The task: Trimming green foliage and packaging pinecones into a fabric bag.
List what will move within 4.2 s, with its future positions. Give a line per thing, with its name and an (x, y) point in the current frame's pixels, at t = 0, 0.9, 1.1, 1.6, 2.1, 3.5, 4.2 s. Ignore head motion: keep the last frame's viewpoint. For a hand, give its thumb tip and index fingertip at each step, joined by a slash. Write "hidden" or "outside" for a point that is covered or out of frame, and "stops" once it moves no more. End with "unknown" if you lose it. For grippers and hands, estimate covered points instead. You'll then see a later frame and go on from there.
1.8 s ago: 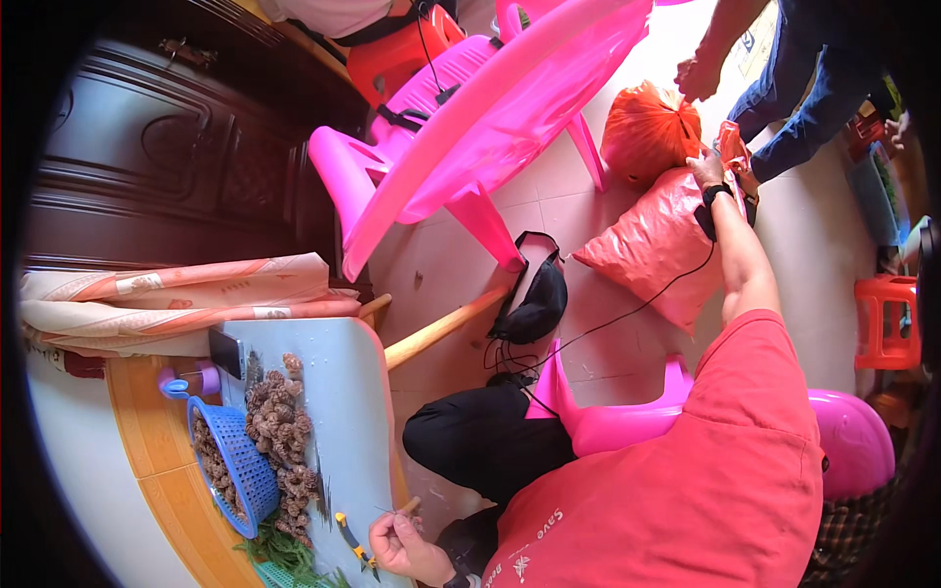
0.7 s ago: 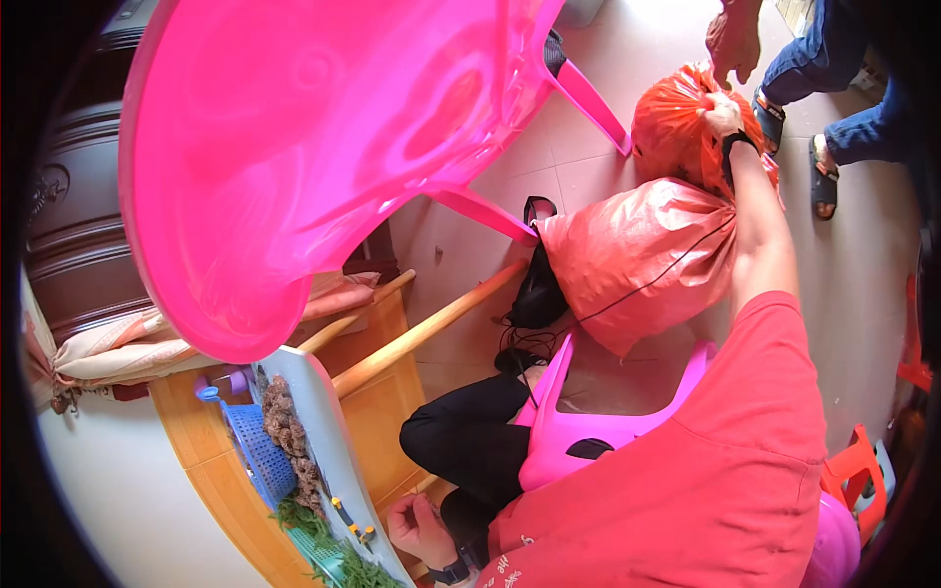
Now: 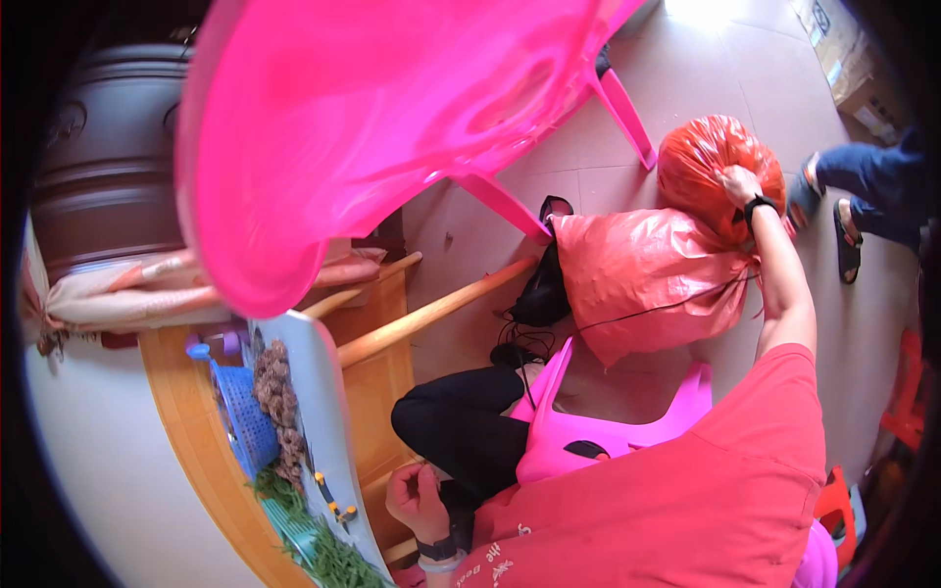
orange-red tied plastic bag: (715, 173) (731, 111) (696, 178) (595, 354) (537, 322) (474, 325) (502, 328)
left hand: (424, 466)/(424, 467) (434, 491)/(430, 495) (427, 513)/(426, 514) (426, 533)/(428, 535) (409, 518)/(412, 518) (407, 492)/(403, 488) (425, 494)/(423, 490)
right hand: (714, 168)/(726, 179) (763, 58)/(750, 39) (744, 81)/(722, 63) (574, 324)/(588, 321) (457, 282)/(471, 287) (314, 165)/(346, 195) (459, 216)/(498, 212)

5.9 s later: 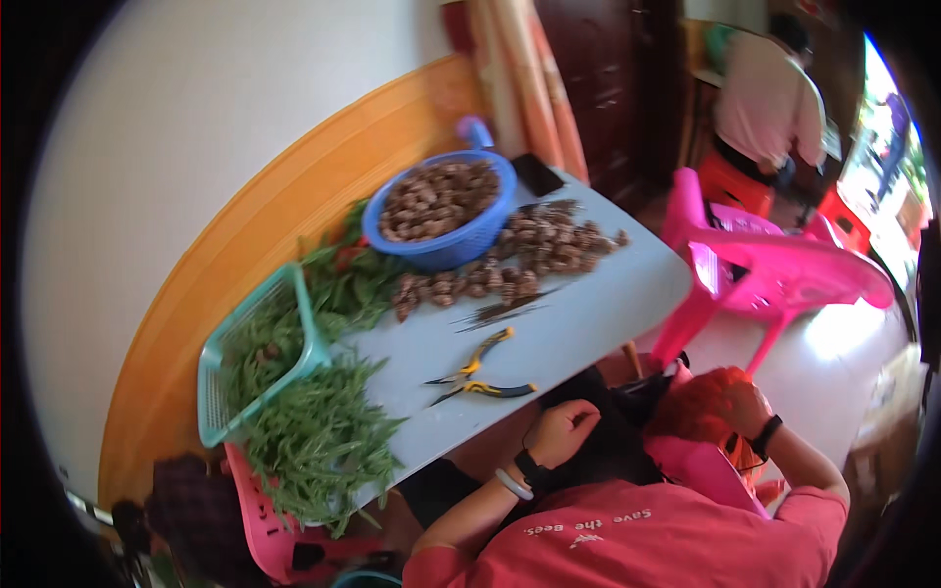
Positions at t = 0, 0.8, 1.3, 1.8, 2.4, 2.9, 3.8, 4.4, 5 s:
round blue basket of pinecones: (440, 209) (440, 209) (443, 204) (489, 162) (695, 244) (694, 296) (698, 313) (702, 320) (713, 320)
left hand: (594, 416)/(595, 410) (565, 439)/(566, 436) (531, 459)/(533, 455) (543, 458)/(545, 450) (424, 366)/(418, 350) (548, 277)/(514, 215) (531, 228)/(529, 222) (723, 310)/(735, 264) (605, 270)/(603, 232)
right hand: (710, 404)/(721, 400) (726, 205)/(729, 173) (489, 251)/(480, 221) (560, 211)/(569, 183) (784, 317)/(787, 303) (767, 361)/(774, 352) (778, 380)/(784, 367) (770, 377)/(777, 364) (784, 384)/(792, 378)

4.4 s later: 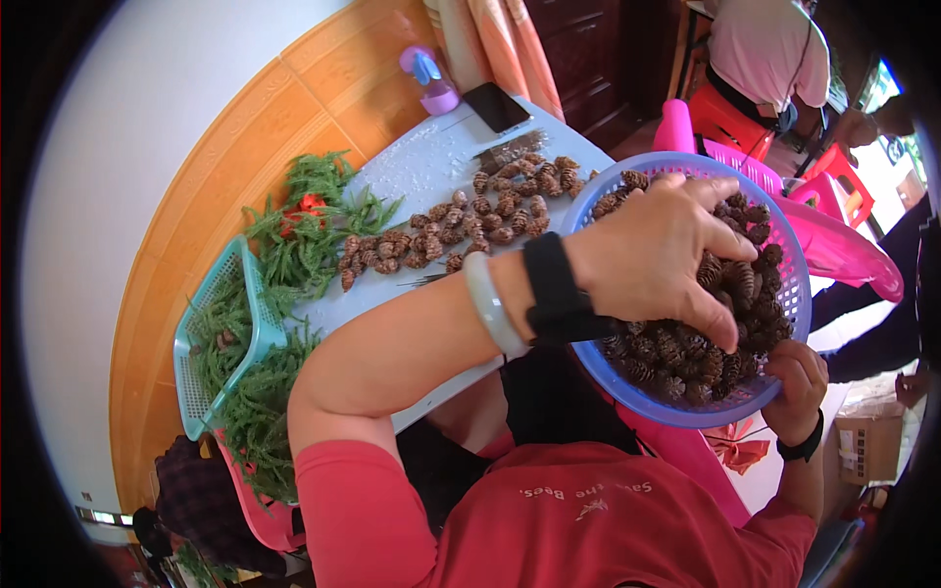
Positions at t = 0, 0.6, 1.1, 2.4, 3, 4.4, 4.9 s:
round blue basket of pinecones: (691, 294) (706, 292) (704, 285) hidden (867, 177) stops
handful of loose pinecones: (518, 197) (518, 197) (518, 197) (520, 199) (522, 197) (851, 61) (866, 113)
left hand: (718, 308)/(741, 253) (580, 221)/(579, 175) (555, 180)/(544, 169) (500, 254)/(475, 174) (524, 208)/(477, 162) unknown
right hand: (761, 376)/(772, 368) (776, 384)/(786, 382) (773, 378)/(785, 378) unknown

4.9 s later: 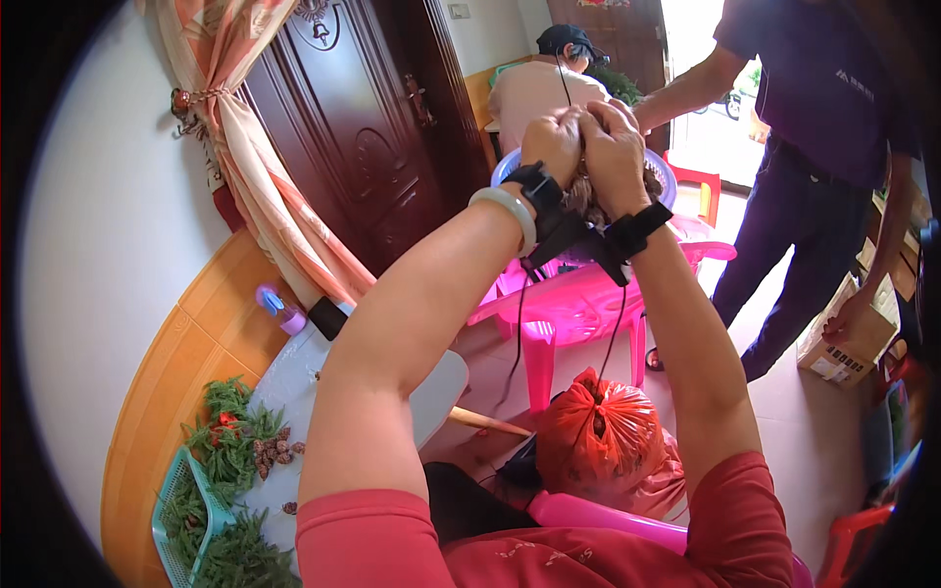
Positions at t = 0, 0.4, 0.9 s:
left hand: (570, 107)/(573, 108) (559, 147)/(559, 151) (405, 239)/(401, 242)
right hand: (585, 114)/(589, 101) (602, 140)/(585, 140) (605, 170)/(598, 150)

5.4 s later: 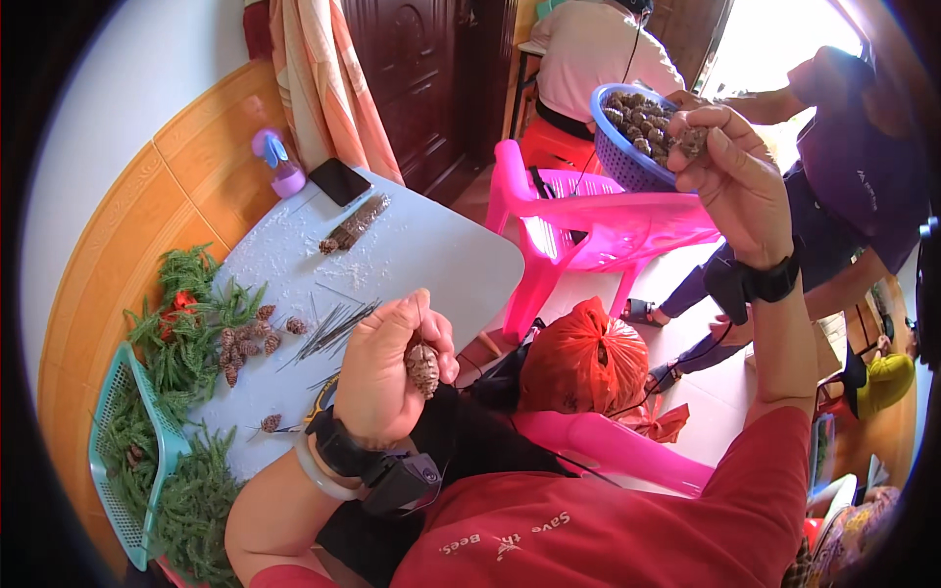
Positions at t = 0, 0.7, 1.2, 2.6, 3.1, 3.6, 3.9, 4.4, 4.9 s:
pinecone with wire stem: (422, 367) (358, 370) (310, 391) hidden hidden hidden hidden hidden hidden
left hand: (399, 288)/(424, 339) (338, 315)/(359, 348) (284, 350)/(312, 344) unknown
right hand: (720, 130)/(690, 114) (710, 109)/(714, 103) (642, 284)/(636, 255) (550, 453)/(547, 424) (454, 466)/(446, 444) (442, 469)/(440, 456) (431, 471)/(428, 460) (450, 480)/(439, 466) (445, 465)/(417, 444)

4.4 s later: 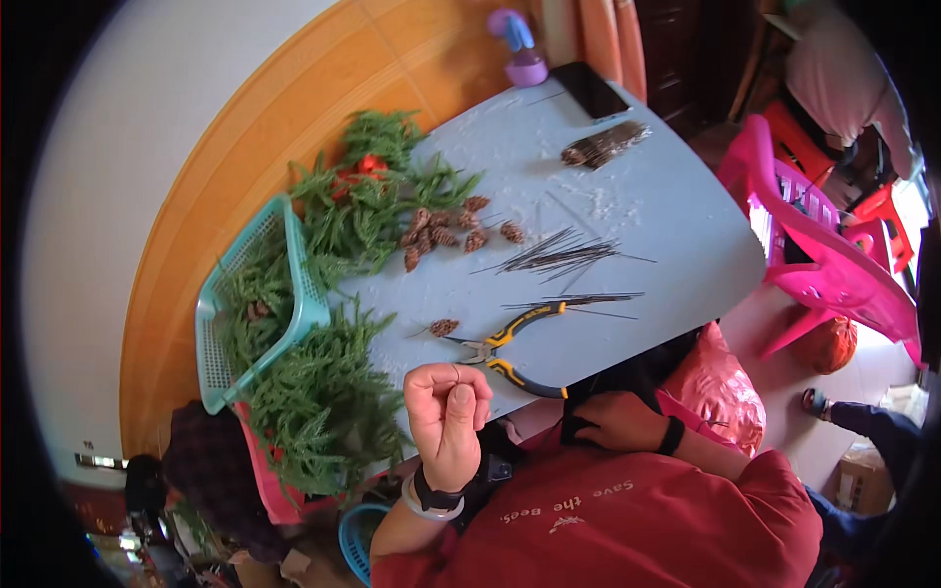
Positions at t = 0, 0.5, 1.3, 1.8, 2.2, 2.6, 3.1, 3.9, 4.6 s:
pinecone with wire stem: hidden hidden (498, 380) (395, 432) (460, 423) (465, 418) (464, 409) (455, 385) (462, 375)
left hand: (464, 386)/(453, 367) (479, 332)/(473, 318) (518, 385)/(506, 358) (406, 430)/(387, 410) (481, 425)/(466, 406) (484, 419)/(471, 400) (483, 409)/(474, 391) (469, 375)/(469, 361) (474, 368)/(480, 356)
right hand: (582, 440)/(579, 422) (587, 425)/(573, 393) (614, 425)/(608, 398) (568, 351)/(558, 327) (596, 303)/(585, 289) (581, 256)/(565, 239) (587, 262)/(573, 242) (574, 417)/(592, 409) (559, 419)/(568, 408)

